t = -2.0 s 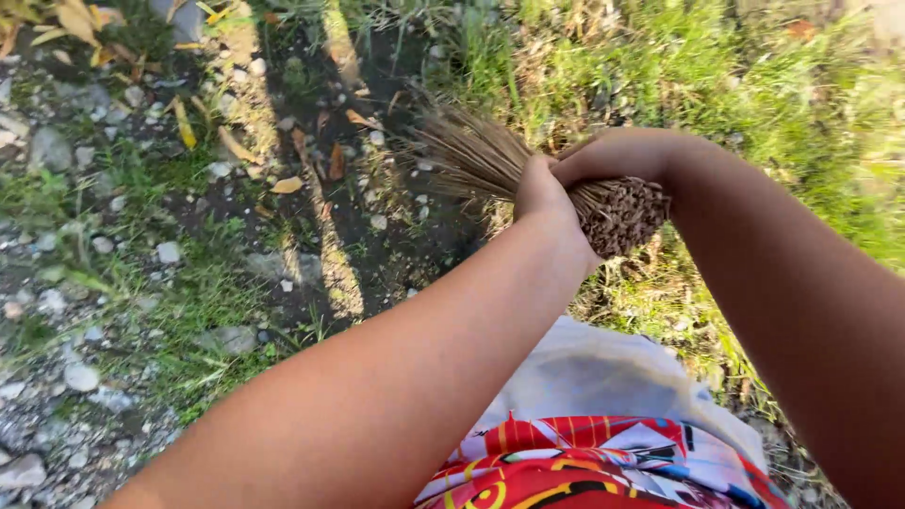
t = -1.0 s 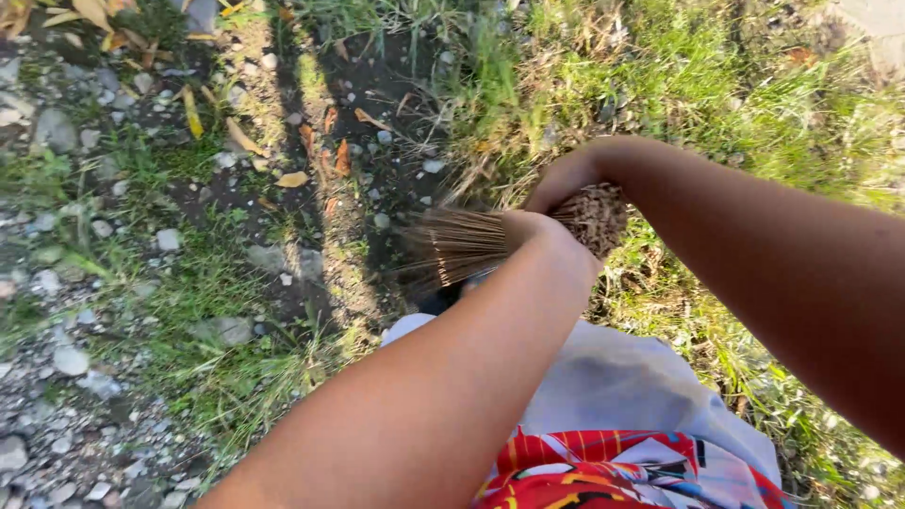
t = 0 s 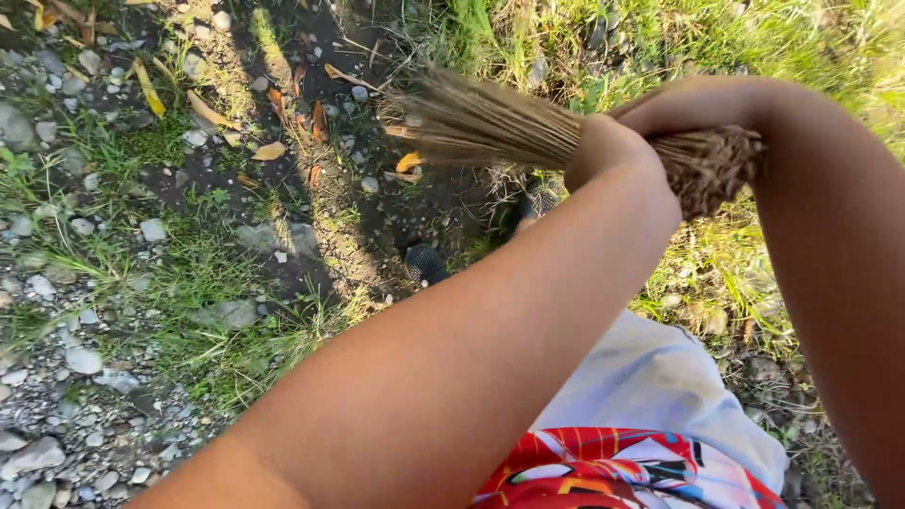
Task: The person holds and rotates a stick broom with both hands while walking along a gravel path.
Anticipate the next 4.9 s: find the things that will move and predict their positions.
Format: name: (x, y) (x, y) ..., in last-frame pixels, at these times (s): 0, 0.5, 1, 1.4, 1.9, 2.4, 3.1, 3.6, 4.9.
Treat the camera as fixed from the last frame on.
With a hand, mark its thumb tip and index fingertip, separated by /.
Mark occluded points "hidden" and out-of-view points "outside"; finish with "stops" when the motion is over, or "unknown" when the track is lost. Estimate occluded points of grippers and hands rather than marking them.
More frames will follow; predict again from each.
brown stick broom: (559, 137) (502, 186) (389, 202) (357, 249) (322, 271) (356, 217) (314, 12) outside (215, 134)
left hand: (589, 146)/(607, 159) (534, 188)/(548, 190) (417, 210)/(433, 223) (352, 222)/(375, 233) (276, 236)/(308, 246) (312, 155)/(350, 166) outside outside (216, 60)/(244, 50)
right hand: (600, 138)/(589, 165) (529, 206)/(520, 223) (409, 226)/(396, 238) (315, 223)/(311, 247) (283, 242)/(282, 262) (318, 185)/(318, 205) outside/(269, 35) outside/(297, 20) (221, 73)/(253, 96)

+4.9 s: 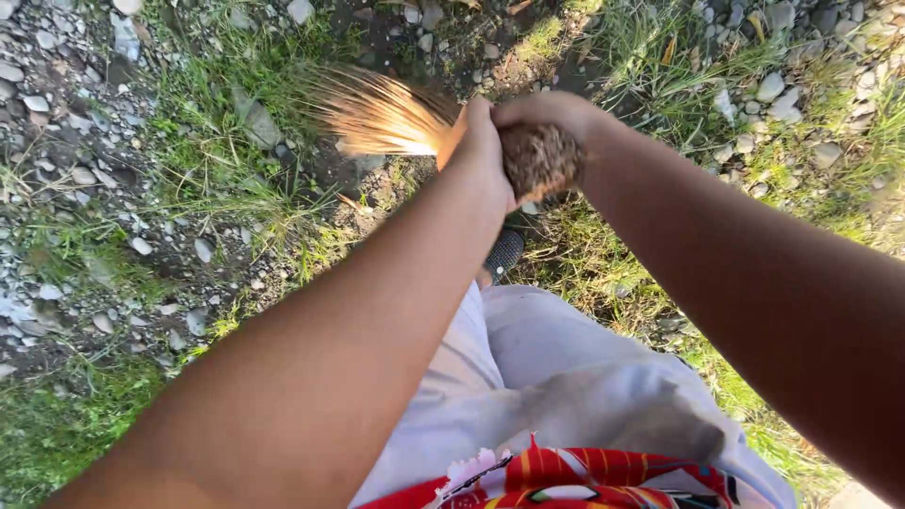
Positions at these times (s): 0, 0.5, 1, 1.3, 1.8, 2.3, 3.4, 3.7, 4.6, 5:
brown stick broom: (438, 127) (445, 124) (477, 201) (478, 194) (461, 2) outside outside outside outside outside
left hand: (506, 110)/(527, 121) (483, 132)/(501, 143) (482, 218)/(499, 216) (462, 145)/(480, 150) outside/(486, 21) outside outside outside outside outside
right hand: (497, 121)/(489, 138) (466, 156)/(455, 134) (469, 232)/(464, 217) (452, 175)/(440, 167) (430, 21)/outside outside outside outside outside outside

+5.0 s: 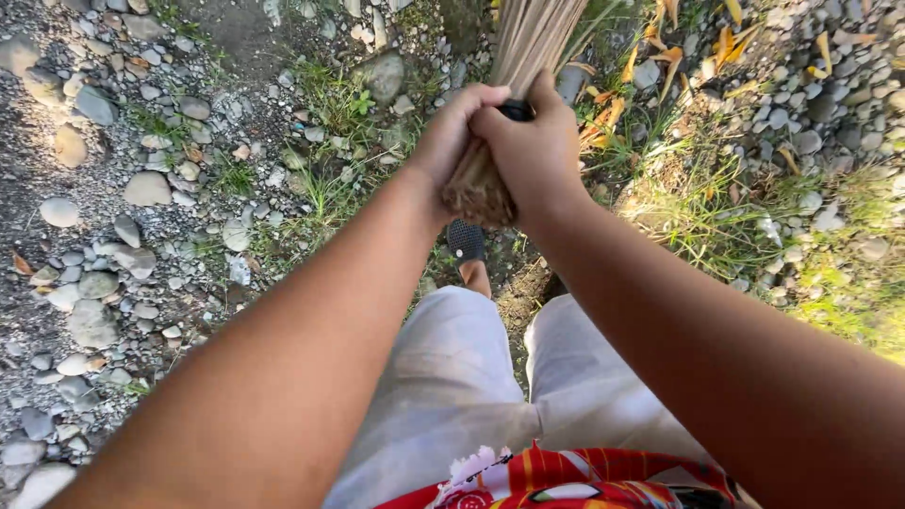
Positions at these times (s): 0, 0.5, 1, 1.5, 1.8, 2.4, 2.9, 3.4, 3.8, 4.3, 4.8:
brown stick broom: (516, 85) (488, 116) (494, 175) (404, 251) (251, 322) (134, 424) (63, 447) (140, 347) (16, 408) outside outside
left hand: (498, 87)/(530, 108) (500, 127)/(521, 139) (501, 188)/(526, 197) (415, 255)/(441, 247) (267, 318)/(298, 298) (107, 383)/(136, 387) (89, 430)/(110, 413) (85, 307)/(111, 310) outside outside outside
right hand: (482, 116)/(502, 86) (490, 160)/(491, 156) (495, 211)/(498, 184) (411, 299)/(403, 275) (268, 363)/(254, 334) (93, 406)/(105, 404) (54, 458)/(67, 461) (81, 332)/(98, 330) outside outside outside

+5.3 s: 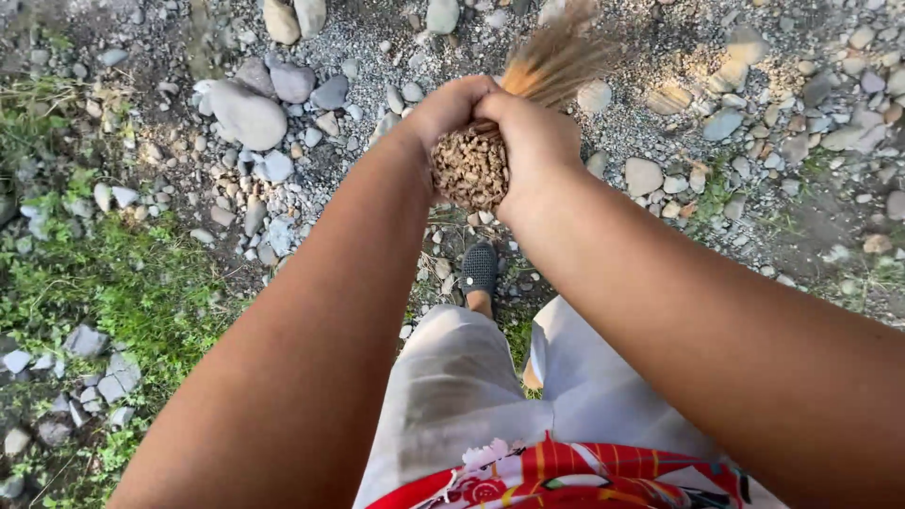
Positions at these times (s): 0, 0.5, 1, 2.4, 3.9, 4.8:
brown stick broom: (478, 156) (641, 170) (746, 244) outside outside outside
left hand: (504, 95)/(514, 122) (655, 117)/(656, 145) (773, 198)/(761, 223) outside outside outside
right hand: (485, 102)/(488, 107) (669, 118)/(650, 118) (795, 199)/(768, 193) outside outside outside

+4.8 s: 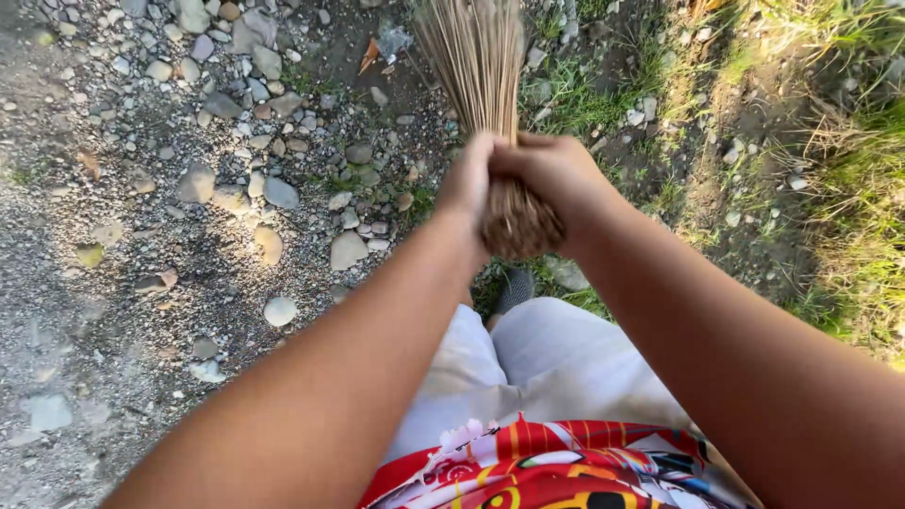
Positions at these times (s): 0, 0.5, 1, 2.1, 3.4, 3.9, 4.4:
brown stick broom: (495, 130) (607, 133) (651, 37) outside outside outside outside
left hand: (500, 137)/(522, 149) (607, 148)/(627, 164) (640, 43)/(653, 69) outside outside outside outside
right hand: (496, 145)/(487, 151) (606, 151)/(595, 142) (644, 53)/(631, 67) outside outside outside outside

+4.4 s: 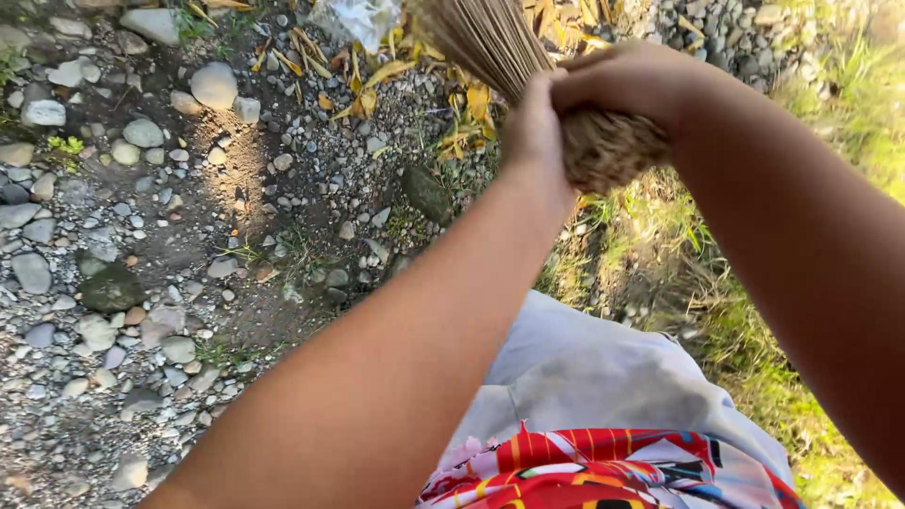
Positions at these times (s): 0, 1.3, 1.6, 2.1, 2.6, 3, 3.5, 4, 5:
brown stick broom: (526, 78) (569, 117) (555, 79) (615, 30) (560, 31) (568, 120) (596, 142) (598, 80) (550, 132)
left hand: (554, 66)/(577, 80) (611, 74)/(621, 93) (601, 61)/(629, 74) (633, 43)/(644, 59) (589, 37)/(623, 48) (581, 62)/(599, 95) (613, 153)/(609, 180) (627, 105)/(613, 135) (572, 91)/(566, 118)
right hand: (557, 94)/(558, 97) (621, 91)/(616, 121) (611, 70)/(608, 85) (637, 51)/(624, 54) (585, 54)/(591, 74) (565, 76)/(558, 103) (602, 167)/(576, 175) (620, 111)/(598, 126) (564, 75)/(537, 75)

